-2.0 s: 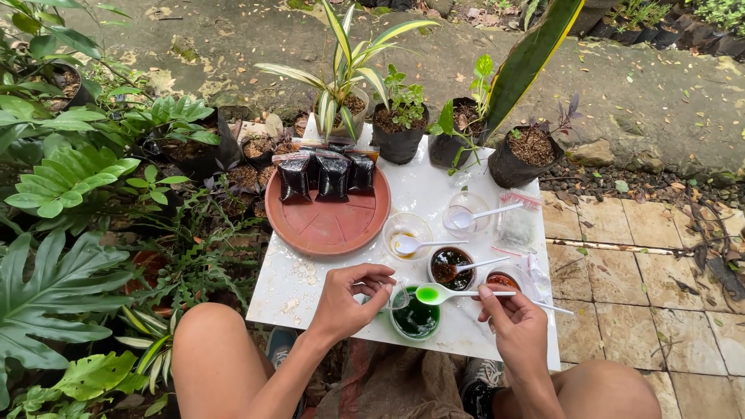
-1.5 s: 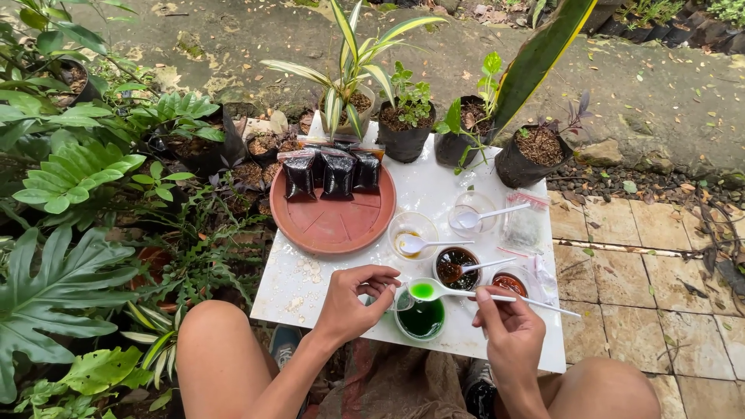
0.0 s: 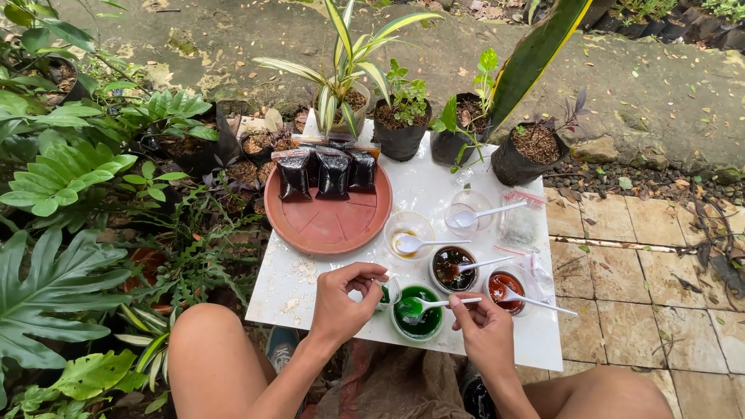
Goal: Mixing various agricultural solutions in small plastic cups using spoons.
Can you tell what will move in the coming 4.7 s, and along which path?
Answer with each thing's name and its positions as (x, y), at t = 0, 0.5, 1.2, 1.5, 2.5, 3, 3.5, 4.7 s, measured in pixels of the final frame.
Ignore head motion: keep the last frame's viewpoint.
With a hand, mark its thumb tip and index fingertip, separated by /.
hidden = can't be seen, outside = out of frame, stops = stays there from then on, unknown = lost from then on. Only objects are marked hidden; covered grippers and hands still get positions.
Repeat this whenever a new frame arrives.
white plastic spoon: (440, 304) (443, 303) (456, 297) (458, 291) (451, 296) (443, 305) (445, 304) (462, 292)
right hand: (451, 299)/(449, 296) (454, 299)/(451, 297) (480, 294)/(478, 290) (485, 293)/(482, 288) (471, 295)/(469, 290) (457, 299)/(453, 300) (458, 299)/(455, 300) (490, 296)/(486, 290)

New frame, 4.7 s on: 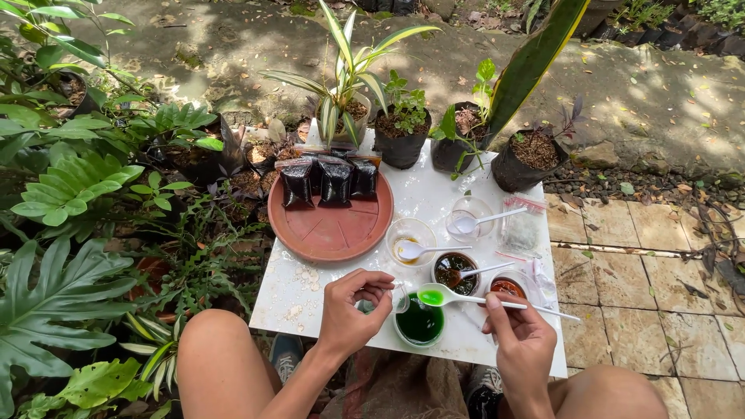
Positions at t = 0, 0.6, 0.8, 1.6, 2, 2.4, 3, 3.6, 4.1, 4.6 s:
white plastic spoon: (463, 298) (458, 295) (468, 292) (448, 310) (443, 312) (452, 309) (457, 297) (469, 294) (447, 310) (446, 312)
right hand: (491, 301)/(487, 295) (481, 306)/(479, 296) (491, 297)/(491, 291) (462, 306)/(459, 304) (453, 307)/(451, 307) (469, 305)/(468, 303) (483, 301)/(482, 294) (493, 298)/(492, 294) (463, 308)/(461, 302) (457, 308)/(455, 306)

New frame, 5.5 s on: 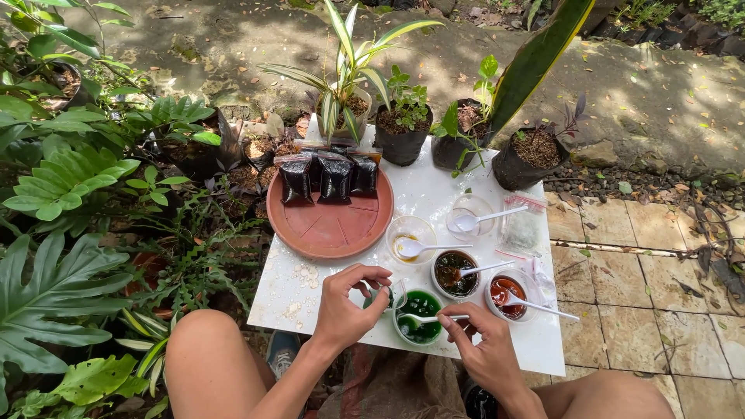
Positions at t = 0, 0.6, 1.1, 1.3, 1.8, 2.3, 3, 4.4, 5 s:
white plastic spoon: (433, 319) (431, 311) (446, 306) (452, 311) (445, 316) (462, 303) (437, 302) (446, 310) (457, 306)
right hand: (441, 320)/(437, 316) (438, 320)/(436, 310) (461, 312)/(457, 304) (464, 312)/(458, 309) (455, 309)/(452, 312) (486, 299)/(486, 294) (453, 314)/(452, 306) (454, 306)/(453, 304) (478, 302)/(476, 300)

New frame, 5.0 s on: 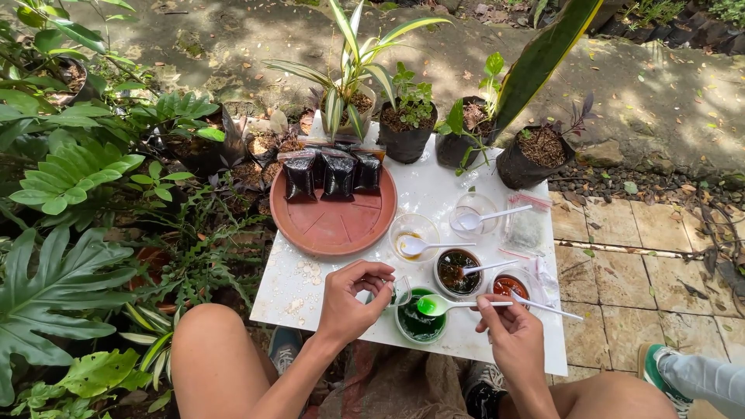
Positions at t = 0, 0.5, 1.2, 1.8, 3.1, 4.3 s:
white plastic spoon: (459, 304) (461, 293) (471, 293) (445, 309) (439, 301) (447, 310)
right hand: (480, 300)/(478, 299) (487, 300)/(485, 293) (494, 296)/(492, 293) (459, 306)/(457, 303) (454, 315)/(452, 300) (462, 307)/(460, 303)

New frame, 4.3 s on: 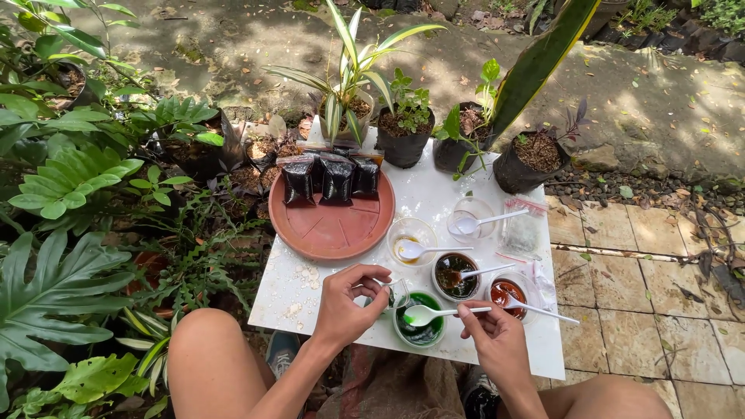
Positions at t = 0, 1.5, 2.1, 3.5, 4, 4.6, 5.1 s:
white plastic spoon: (445, 313) (455, 295) (468, 293) (452, 311) (462, 300) (441, 306) (477, 296)
right hand: (460, 310)/(458, 306) (478, 303)/(475, 295) (492, 300)/(489, 294) (471, 307)/(469, 302) (489, 300)/(486, 296) (458, 319)/(458, 307) (501, 302)/(499, 297)

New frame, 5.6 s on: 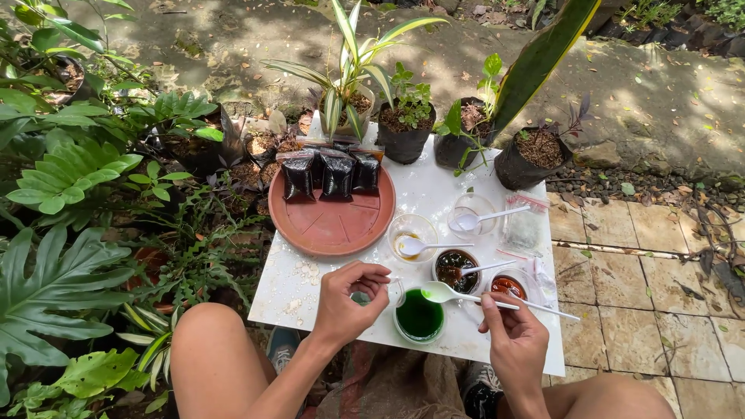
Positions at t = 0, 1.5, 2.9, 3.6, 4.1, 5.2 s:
white plastic spoon: (466, 297) (446, 309) (451, 300) (452, 306) (447, 309) (459, 294)
right hand: (485, 301)/(483, 296) (460, 306)/(458, 302) (470, 316)/(469, 305) (469, 306)/(467, 301) (460, 307)/(456, 304) (485, 297)/(482, 291)

